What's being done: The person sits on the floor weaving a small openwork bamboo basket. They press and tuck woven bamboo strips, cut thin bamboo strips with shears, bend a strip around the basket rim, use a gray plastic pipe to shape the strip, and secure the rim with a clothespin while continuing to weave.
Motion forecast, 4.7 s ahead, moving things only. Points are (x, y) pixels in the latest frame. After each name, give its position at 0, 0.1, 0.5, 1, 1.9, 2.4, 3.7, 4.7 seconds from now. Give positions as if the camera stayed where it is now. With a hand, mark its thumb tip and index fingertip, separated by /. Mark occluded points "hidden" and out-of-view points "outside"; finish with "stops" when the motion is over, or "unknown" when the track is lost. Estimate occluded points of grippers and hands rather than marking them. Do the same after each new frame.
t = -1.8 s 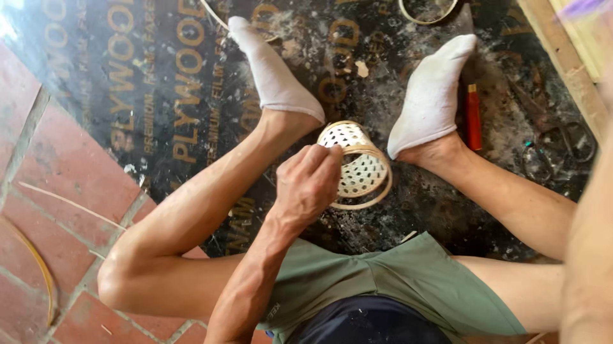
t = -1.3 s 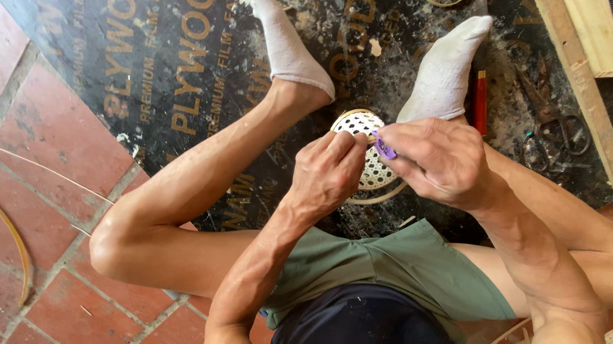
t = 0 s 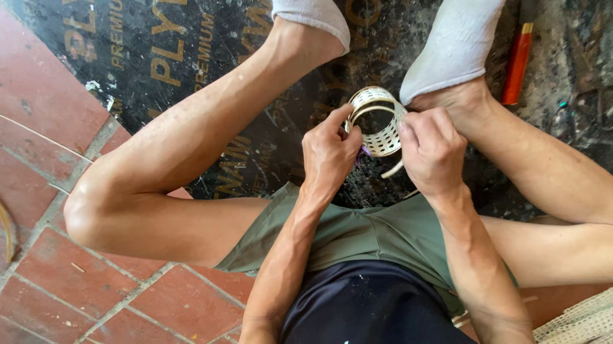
small openwork bamboo basket with rim strip: (374, 121) (374, 121) (372, 121) (368, 125) (364, 154) (373, 147) (374, 141) (383, 151)
purple plastic clothespin: (365, 151) (363, 151) (360, 156) (364, 162) (359, 192) (384, 188) (405, 154) (410, 153)
left hand: (354, 129)/(348, 104) (353, 128)/(350, 99) (352, 112)/(353, 104) (355, 119)/(350, 109) (349, 152)/(360, 132) (357, 145)/(363, 127) (358, 137)/(360, 124) (368, 144)/(376, 132)
right hand: (401, 123)/(405, 122) (398, 114)/(405, 112) (394, 108)/(393, 96) (382, 103)/(379, 103) (394, 185)/(395, 179) (402, 171)/(397, 161) (396, 126)/(398, 121) (405, 163)/(435, 136)

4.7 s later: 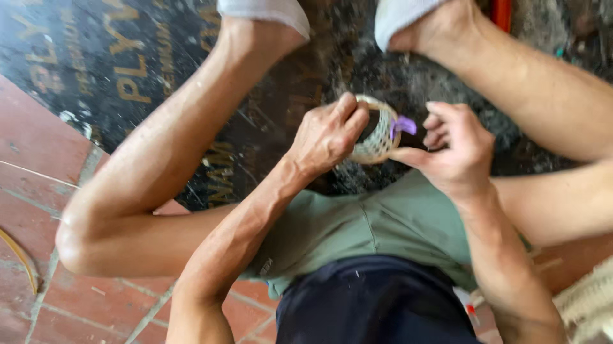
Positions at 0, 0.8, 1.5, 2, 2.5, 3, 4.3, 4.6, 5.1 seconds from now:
small openwork bamboo basket with rim strip: (373, 130) (370, 127) (377, 285) (379, 297) (379, 299) stops
purple plastic clothespin: (403, 127) (430, 98) stops
left hand: (357, 125)/(362, 111) (353, 123)/(363, 106) (339, 262)/(361, 241) (343, 282)/(365, 266) (339, 293)/(365, 272) (340, 295)/(364, 276) (360, 313)/(369, 276) (361, 320)/(372, 288) (364, 314)/(372, 283)
right hand: (398, 140)/(426, 105) (381, 117)/(395, 95) (396, 261)/(391, 249) (399, 281)/(379, 261) (403, 286)/(381, 267) (402, 288)/(391, 279) (417, 319)/(401, 295) (411, 332)/(406, 321) (407, 317)/(403, 300)

